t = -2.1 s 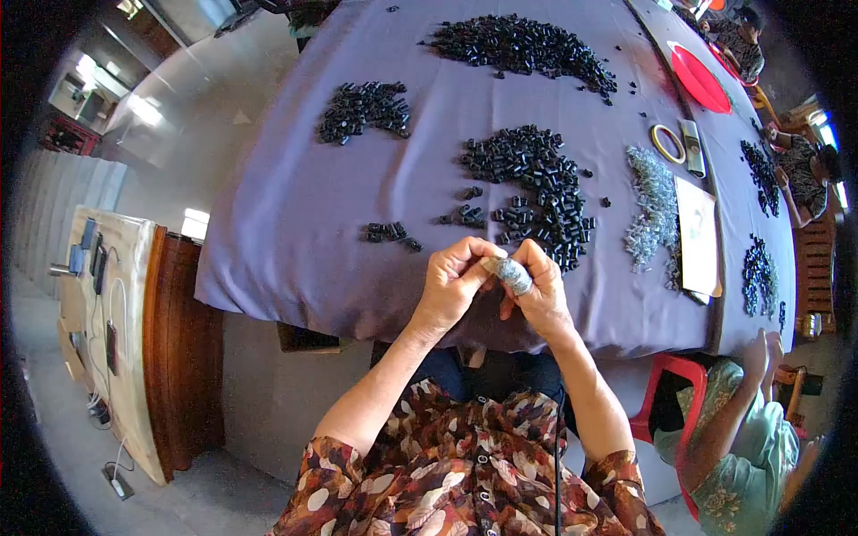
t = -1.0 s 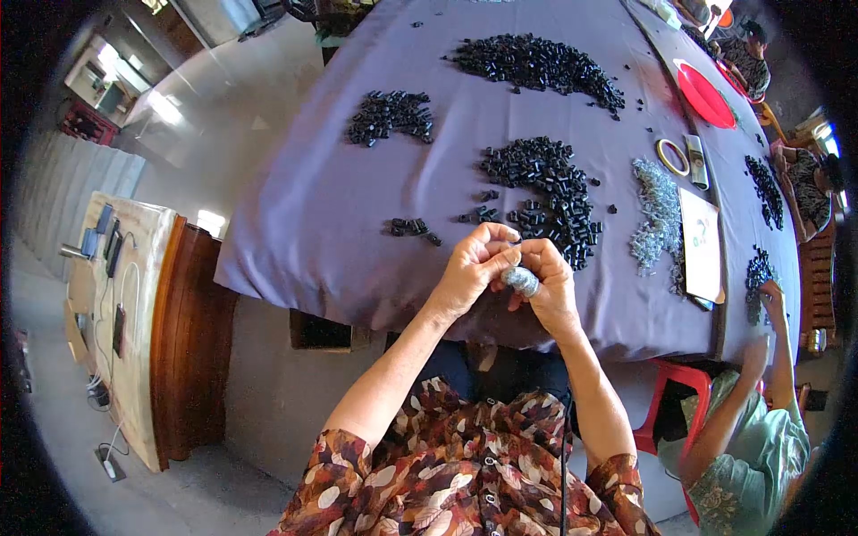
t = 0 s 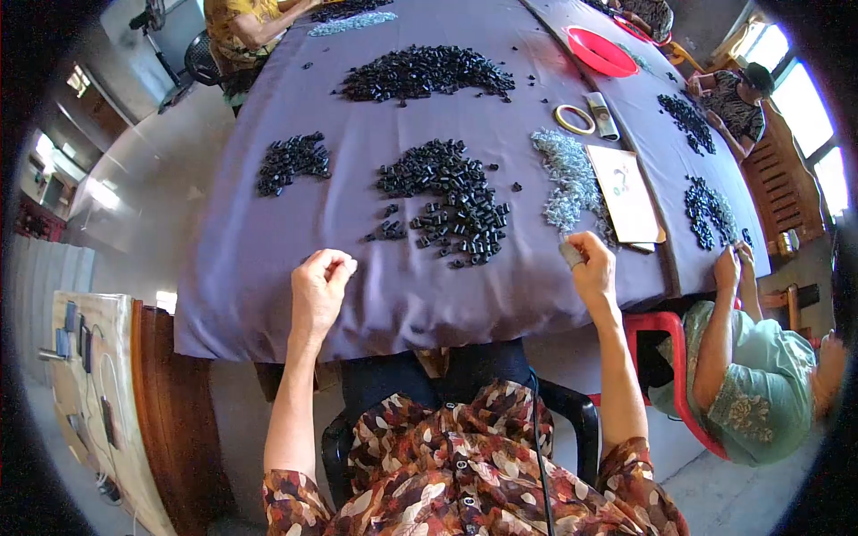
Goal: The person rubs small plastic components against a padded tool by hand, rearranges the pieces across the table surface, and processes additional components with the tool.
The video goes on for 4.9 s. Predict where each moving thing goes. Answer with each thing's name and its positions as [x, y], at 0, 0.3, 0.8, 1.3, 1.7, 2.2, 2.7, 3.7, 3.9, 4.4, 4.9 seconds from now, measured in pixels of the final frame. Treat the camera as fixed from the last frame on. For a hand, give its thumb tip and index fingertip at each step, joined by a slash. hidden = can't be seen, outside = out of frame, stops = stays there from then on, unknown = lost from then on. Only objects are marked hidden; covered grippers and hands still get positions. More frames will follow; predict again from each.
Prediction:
left hand: [349, 262]/[347, 264] [350, 256]/[343, 252] [345, 260]/[338, 253] [348, 260]/[343, 255] [372, 239]/[372, 234] [384, 214]/[387, 208] [385, 208]/[387, 194] [390, 227]/[389, 224] [410, 247]/[413, 244] [415, 257]/[416, 252] [406, 251]/[406, 247]
right hand: [568, 253]/[569, 244] [569, 240]/[568, 234] [561, 247]/[559, 240] [544, 241]/[543, 233] [527, 242]/[523, 226] [525, 241]/[519, 227] [523, 242]/[518, 227] [528, 242]/[521, 227] [516, 241]/[511, 231] [444, 262]/[430, 246] [436, 269]/[428, 246]

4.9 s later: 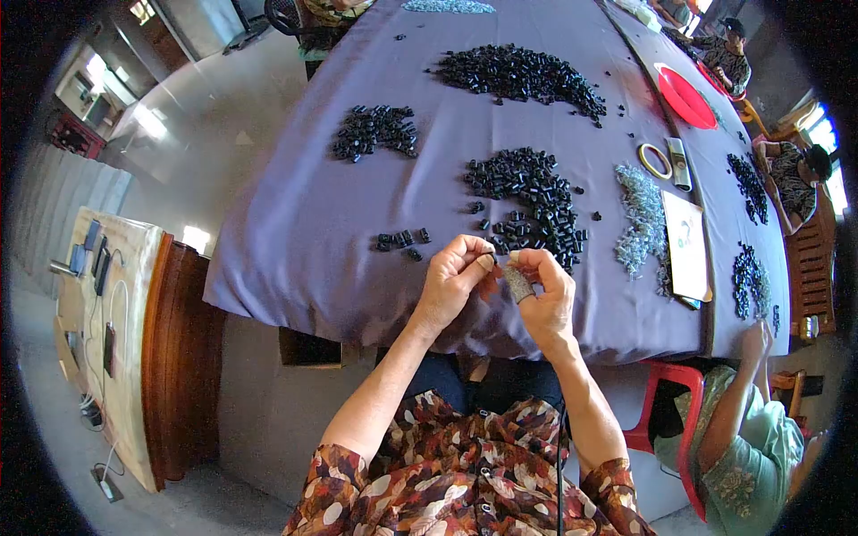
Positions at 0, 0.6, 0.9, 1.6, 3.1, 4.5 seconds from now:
small black plastic cap: [493, 257] [494, 261] [497, 263] [478, 252] stops
left hand: [491, 256]/[492, 253] [490, 257]/[492, 256] [494, 263]/[496, 265] [471, 245]/[476, 245] [465, 243]/[471, 240] [466, 243]/[471, 241]
right hand: [517, 282]/[516, 258] [508, 277]/[509, 262] [507, 274]/[510, 260] [495, 212]/[487, 201] [543, 255]/[532, 240] [491, 209]/[475, 200]

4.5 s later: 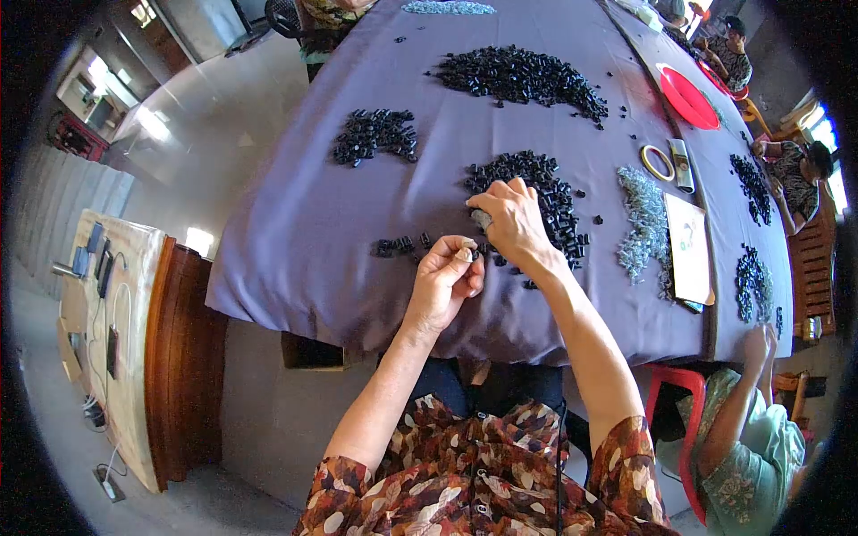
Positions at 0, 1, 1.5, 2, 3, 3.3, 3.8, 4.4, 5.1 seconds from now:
right hand: [491, 214]/[474, 205] [522, 273]/[513, 260] [546, 285]/[535, 263] [580, 261]/[570, 239] [582, 253]/[575, 235] [571, 245]/[559, 230] [562, 242]/[553, 230] [514, 274]/[516, 256] [492, 272]/[496, 263]

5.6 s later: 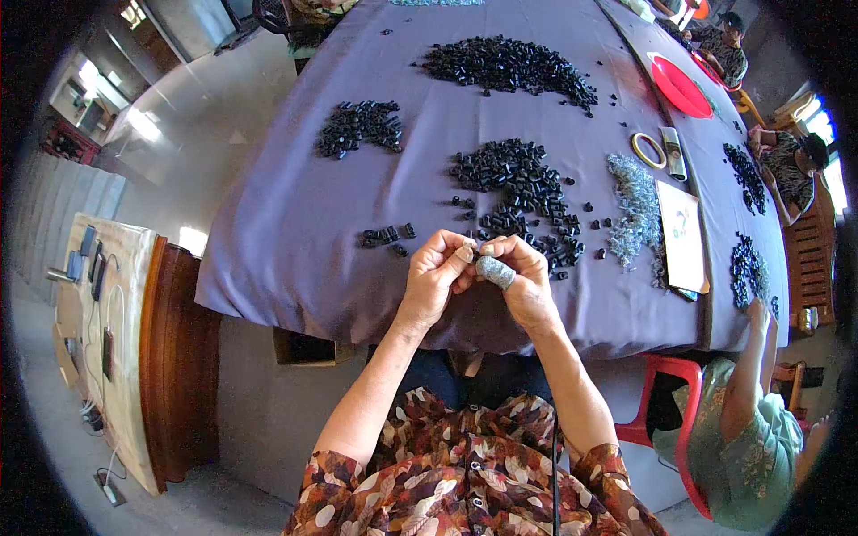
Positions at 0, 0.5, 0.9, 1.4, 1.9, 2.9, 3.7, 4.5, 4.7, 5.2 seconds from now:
small black plastic cap: [476, 252] [478, 253] [478, 254] hidden hidden hidden hidden hidden [420, 254] [419, 247]
left hand: [468, 247]/[469, 247] [470, 248]/[471, 251] [470, 250]/[472, 252] [470, 251]/[471, 255] [477, 258]/[474, 262] [479, 258]/[472, 243] [475, 250]/[480, 249] [462, 264]/[463, 255] [426, 259]/[431, 247] [426, 251]/[426, 234]
right hand: [482, 261]/[484, 253] [483, 259]/[485, 258] [480, 262]/[486, 266] [476, 263]/[486, 270] [477, 268]/[490, 276] [473, 270]/[469, 254] [477, 268]/[475, 260] [633, 282]/[636, 275] stops

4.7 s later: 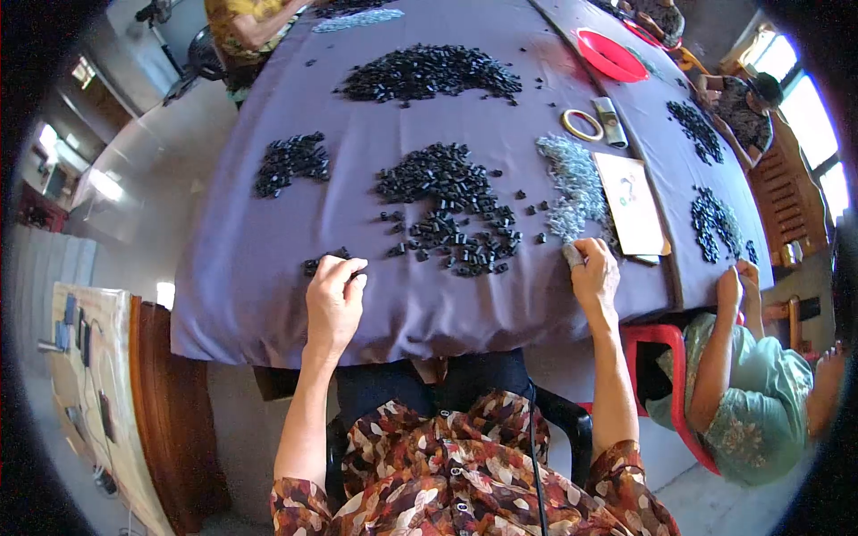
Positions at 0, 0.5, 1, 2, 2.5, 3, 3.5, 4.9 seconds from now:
left hand: [361, 277]/[363, 265] [359, 270]/[355, 254] [444, 290]/[446, 280] [452, 277]/[454, 286] [464, 239]/[461, 238] [424, 219]/[422, 216] [365, 210]/[366, 206] [416, 272]/[410, 263]
right hand: [576, 253]/[577, 247] [582, 258]/[580, 247] [503, 281]/[505, 269] [474, 298]/[467, 278] [532, 264]/[534, 255] [533, 262]/[534, 257] [528, 264]/[532, 258] [482, 283]/[477, 268]

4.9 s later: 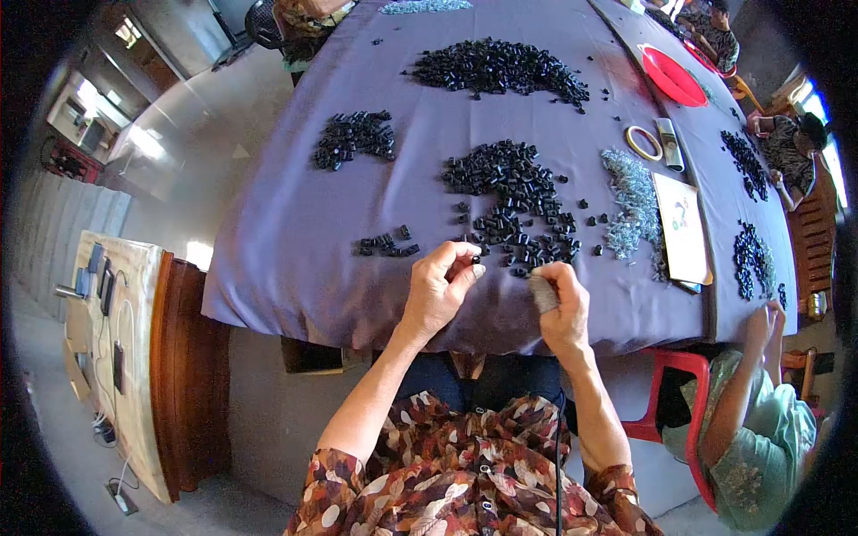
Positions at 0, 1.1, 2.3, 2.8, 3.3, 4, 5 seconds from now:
right hand: [541, 287]/[540, 272] [515, 266]/[512, 254] [489, 270]/[496, 264] [480, 271]/[488, 260] [478, 271]/[486, 263] [471, 279]/[490, 278] [466, 283]/[475, 265]

